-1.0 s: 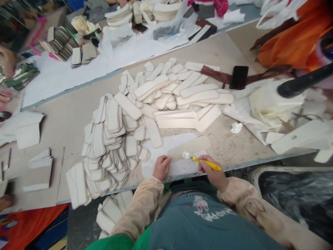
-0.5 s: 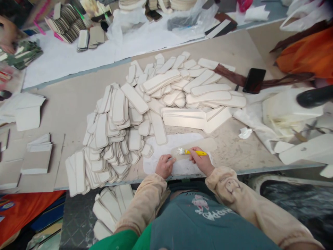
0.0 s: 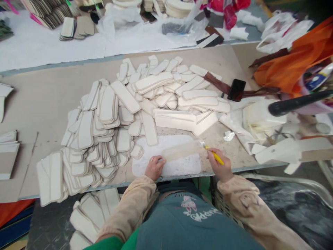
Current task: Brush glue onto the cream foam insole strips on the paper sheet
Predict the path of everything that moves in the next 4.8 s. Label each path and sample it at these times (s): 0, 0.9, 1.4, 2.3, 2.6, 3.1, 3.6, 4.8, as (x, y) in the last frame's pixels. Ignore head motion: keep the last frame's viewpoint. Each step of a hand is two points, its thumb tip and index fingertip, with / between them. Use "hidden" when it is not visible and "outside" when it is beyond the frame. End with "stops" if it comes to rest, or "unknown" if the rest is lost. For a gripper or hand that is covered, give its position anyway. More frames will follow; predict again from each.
yellow-handled glue brush: (213, 153) (180, 161) (200, 155) (190, 160) (194, 159) (173, 165) (185, 158) (195, 163)
right hand: (209, 153)/(208, 150) (178, 163)/(177, 160) (197, 156)/(196, 155) (189, 159)/(188, 158) (192, 160)/(189, 157) (172, 167)/(169, 165) (183, 159)/(181, 158) (192, 164)/(191, 161)

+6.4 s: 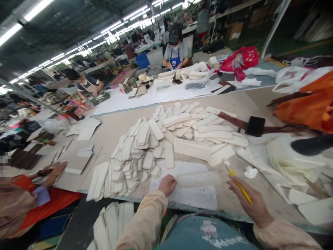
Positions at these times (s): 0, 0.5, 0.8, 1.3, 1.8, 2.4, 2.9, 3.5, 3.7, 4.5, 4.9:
yellow-handled glue brush: (238, 183) (250, 174) (245, 167) (242, 161) (243, 158) (236, 150) (213, 141) (243, 166) (262, 181) (267, 134) (221, 173)
thin cream foam strip: hidden hidden hidden hidden hidden hidden (194, 162) (195, 166) (195, 166) (179, 164) (199, 188)
thin cream foam strip: hidden (193, 149) (193, 149) (193, 149) (191, 151) (199, 151) (180, 129) (219, 180) (234, 195) (231, 146) (212, 157)
left hand: (175, 181)/(175, 182) (194, 159)/(197, 153) (194, 158)/(197, 152) (194, 155)/(197, 151) (192, 155)/(193, 155) (193, 152)/(194, 153) (176, 136)/(177, 136) (186, 167)/(187, 161) (183, 169)/(185, 162) (171, 165)/(170, 170) (190, 187)/(191, 193)
right hand: (233, 187)/(230, 177) (246, 178)/(241, 171) (241, 170)/(237, 165) (238, 164)/(234, 160) (240, 164)/(237, 158) (229, 159)/(232, 152) (204, 147)/(210, 143) (232, 170)/(242, 169) (248, 181)/(261, 181) (254, 140)/(263, 135) (215, 180)/(220, 178)

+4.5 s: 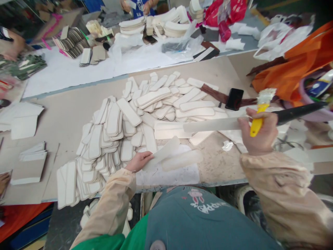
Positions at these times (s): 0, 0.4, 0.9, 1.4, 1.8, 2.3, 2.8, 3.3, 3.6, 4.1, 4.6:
yellow-handled glue brush: (261, 113) (206, 157) (207, 154) (197, 150) (192, 162) (193, 163) (194, 164) (199, 163) (200, 162) (200, 162) (195, 164)
thin cream foam strip: (162, 153) (185, 176) (183, 164) (179, 161) stops
thin cream foam strip: (214, 125) (196, 137) stops
left hand: (153, 157)/(153, 160) (176, 176)/(177, 179) (168, 170)/(164, 167) (164, 166)/(160, 162) stops
right hand: (245, 121)/(255, 114) (201, 166)/(205, 163) (201, 161)/(203, 159) (194, 156)/(193, 155) (192, 167)/(190, 166) (192, 169)/(190, 167) (194, 169)/(191, 168) (199, 168)/(195, 166) (201, 168)/(196, 165) (200, 167)/(196, 165) (193, 170)/(192, 169)

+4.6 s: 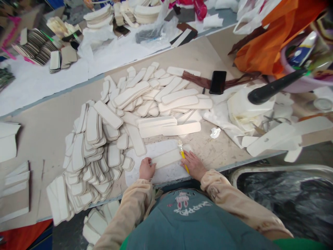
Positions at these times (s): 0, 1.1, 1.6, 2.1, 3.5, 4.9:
yellow-handled glue brush: (184, 157) (178, 151) (197, 162) (209, 164) (207, 86) (202, 121)
wide rounded beige insole strip: (171, 156) (155, 167) (155, 161) (166, 161) (177, 97) (179, 80)
thin cream foam strip: (170, 156) (154, 173) (154, 165) (166, 165) (177, 96) (179, 80)
left hand: (153, 164)/(150, 161) (141, 152)/(139, 148) (105, 134)/(108, 136) (123, 135)/(125, 138) (158, 95)/(158, 94) (200, 117)/(202, 110)
right hand: (182, 164)/(182, 162) (167, 164)/(174, 153) (186, 174)/(193, 163) (199, 175)/(205, 169) (200, 93)/(202, 89) (200, 128)/(195, 126)

